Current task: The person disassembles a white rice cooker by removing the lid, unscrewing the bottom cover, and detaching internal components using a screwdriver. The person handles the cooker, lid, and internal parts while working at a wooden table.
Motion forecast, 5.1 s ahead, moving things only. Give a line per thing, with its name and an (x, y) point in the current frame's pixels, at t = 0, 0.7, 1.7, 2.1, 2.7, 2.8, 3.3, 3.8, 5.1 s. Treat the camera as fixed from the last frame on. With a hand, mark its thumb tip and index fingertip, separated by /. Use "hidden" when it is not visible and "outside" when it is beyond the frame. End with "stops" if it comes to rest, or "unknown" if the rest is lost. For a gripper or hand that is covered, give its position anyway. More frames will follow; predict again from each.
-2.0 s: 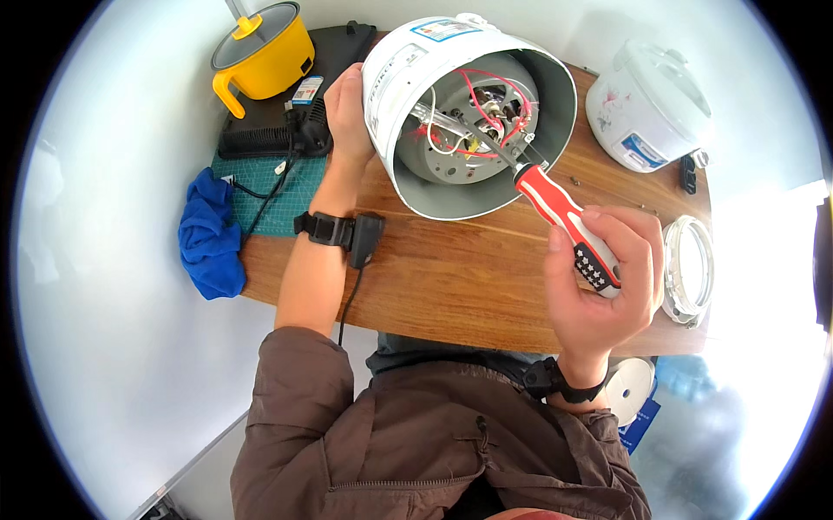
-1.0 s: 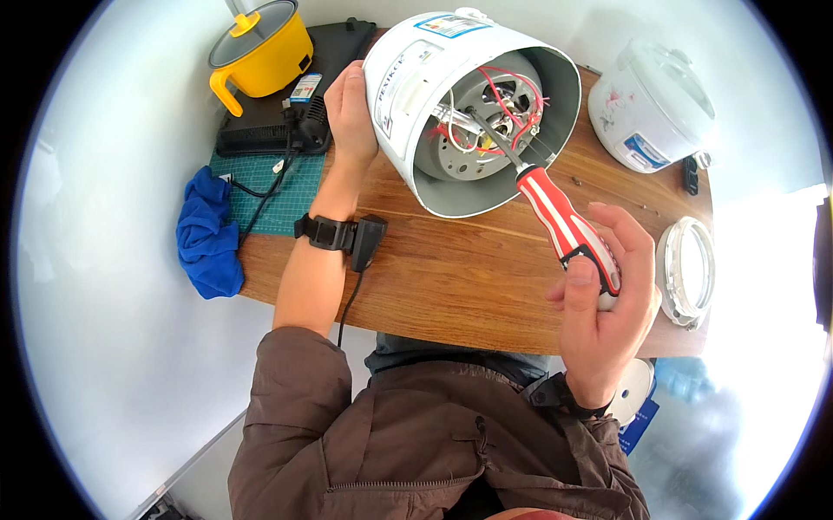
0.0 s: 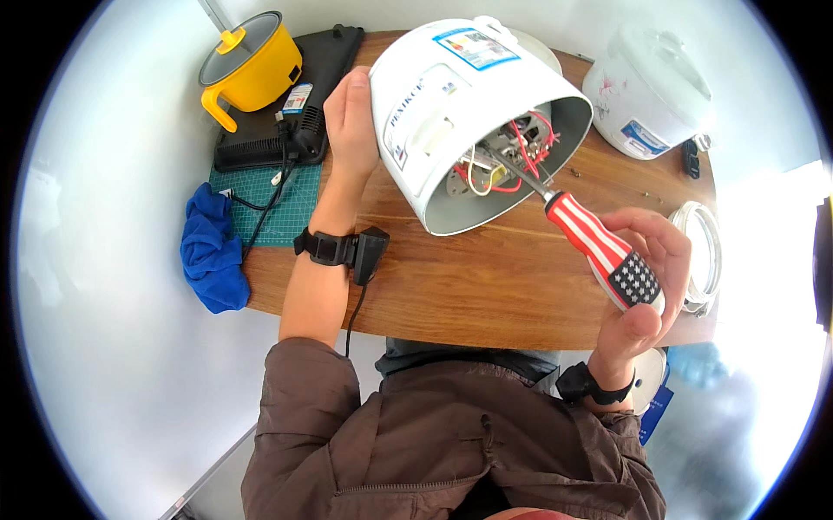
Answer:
white rice cooker body: (474, 120) (468, 118) (465, 119) (465, 120) (463, 122) (464, 122) (464, 120) (463, 119) (454, 120)
stars-and-stripes screwdriver: (574, 224) (569, 206) (565, 204) (562, 203) (563, 210) (563, 210) (563, 207) (566, 207) (560, 201)
left hand: (356, 77)/(389, 81) (345, 75)/(383, 75) (344, 77)/(380, 75) stops
right hand: (632, 305)/(629, 222) (586, 257)/(623, 223) (592, 257)/(628, 211) (603, 259)/(636, 208) (581, 266)/(634, 215) (582, 267)/(635, 213) (582, 258)/(619, 215) (589, 255)/(630, 212) (579, 250)/(612, 208)

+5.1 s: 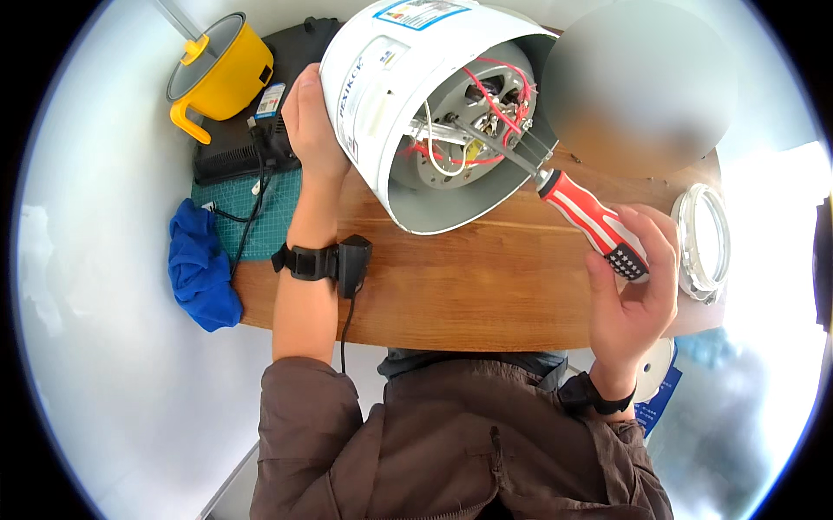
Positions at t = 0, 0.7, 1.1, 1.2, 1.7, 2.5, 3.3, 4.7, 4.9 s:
white rice cooker body: (439, 109) (453, 107) (456, 107) (457, 107) (457, 110) (479, 113) (472, 109) (482, 109) (481, 112)
stars-and-stripes screwdriver: (564, 198) (595, 240) (510, 110) (521, 104) (525, 103) (591, 121) (589, 108) (596, 108) (598, 105)
left hand: (306, 77)/(347, 68) (327, 76)/(348, 65) (320, 70)/(363, 74) (321, 70)/(364, 73) (327, 74)/(368, 82) (364, 88)/(391, 91) (362, 88)/(388, 89) (397, 90)/(413, 94) (394, 90)/(409, 91)
right hand: (586, 252)/(623, 206) (534, 232)/(560, 219) (510, 138)/(531, 123) (510, 136)/(532, 123) (513, 140)/(530, 129) (542, 141)/(541, 129) (536, 134)/(539, 131) (543, 139)/(547, 121) (542, 137)/(547, 117)

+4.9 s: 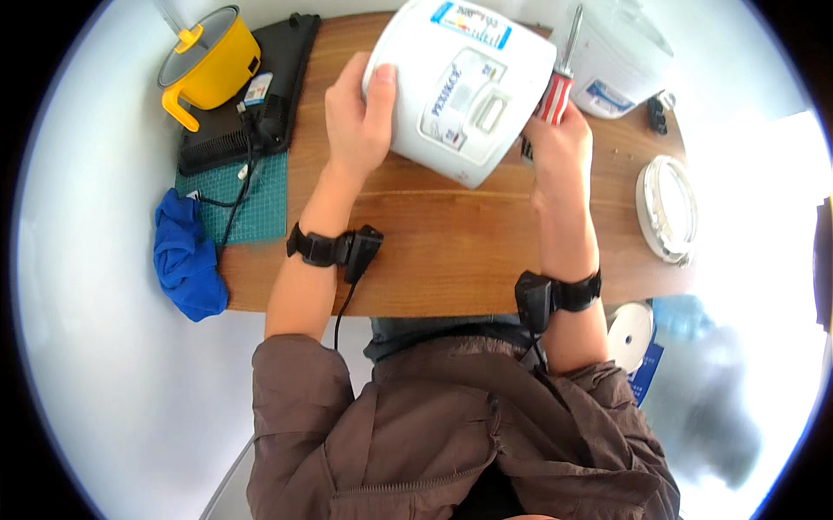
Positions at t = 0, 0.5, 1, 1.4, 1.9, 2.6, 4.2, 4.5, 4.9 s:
white rice cooker body: (459, 88) (448, 87) (437, 79) (428, 79) (437, 79) (451, 68) (385, 88) stops
stars-and-stripes screwdriver: (561, 81) (547, 75) (527, 75) (524, 83) (540, 94) (615, 145) (542, 149) stops
left hand: (386, 67)/(395, 72) (371, 66)/(384, 71) (379, 96)/(387, 67) (372, 119)/(381, 85) (381, 107)/(398, 78) (408, 81)/(428, 66) (285, 139)/(332, 96) stops
right hand: (512, 109)/(516, 94) (501, 98)/(508, 94) (488, 101)/(496, 102) (487, 109)/(496, 99) (499, 110)/(502, 107) (591, 176)/(593, 172) (556, 183)/(573, 148) stops

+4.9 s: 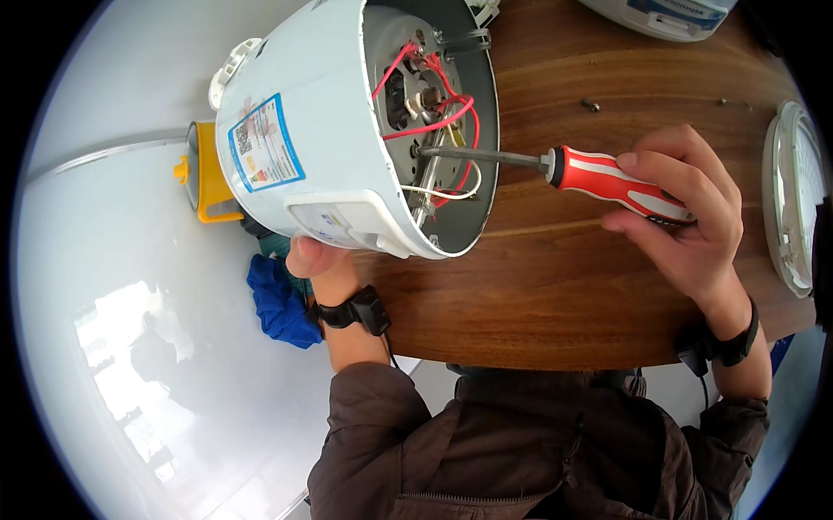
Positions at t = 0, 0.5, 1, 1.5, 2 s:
stars-and-stripes screwdriver: (568, 169) (563, 122) (570, 115) (566, 127) (564, 131)
right hand: (609, 223)/(628, 160) (705, 89)/(642, 63) (682, 125)/(654, 54) (674, 106)/(635, 60) (663, 130)/(638, 74)

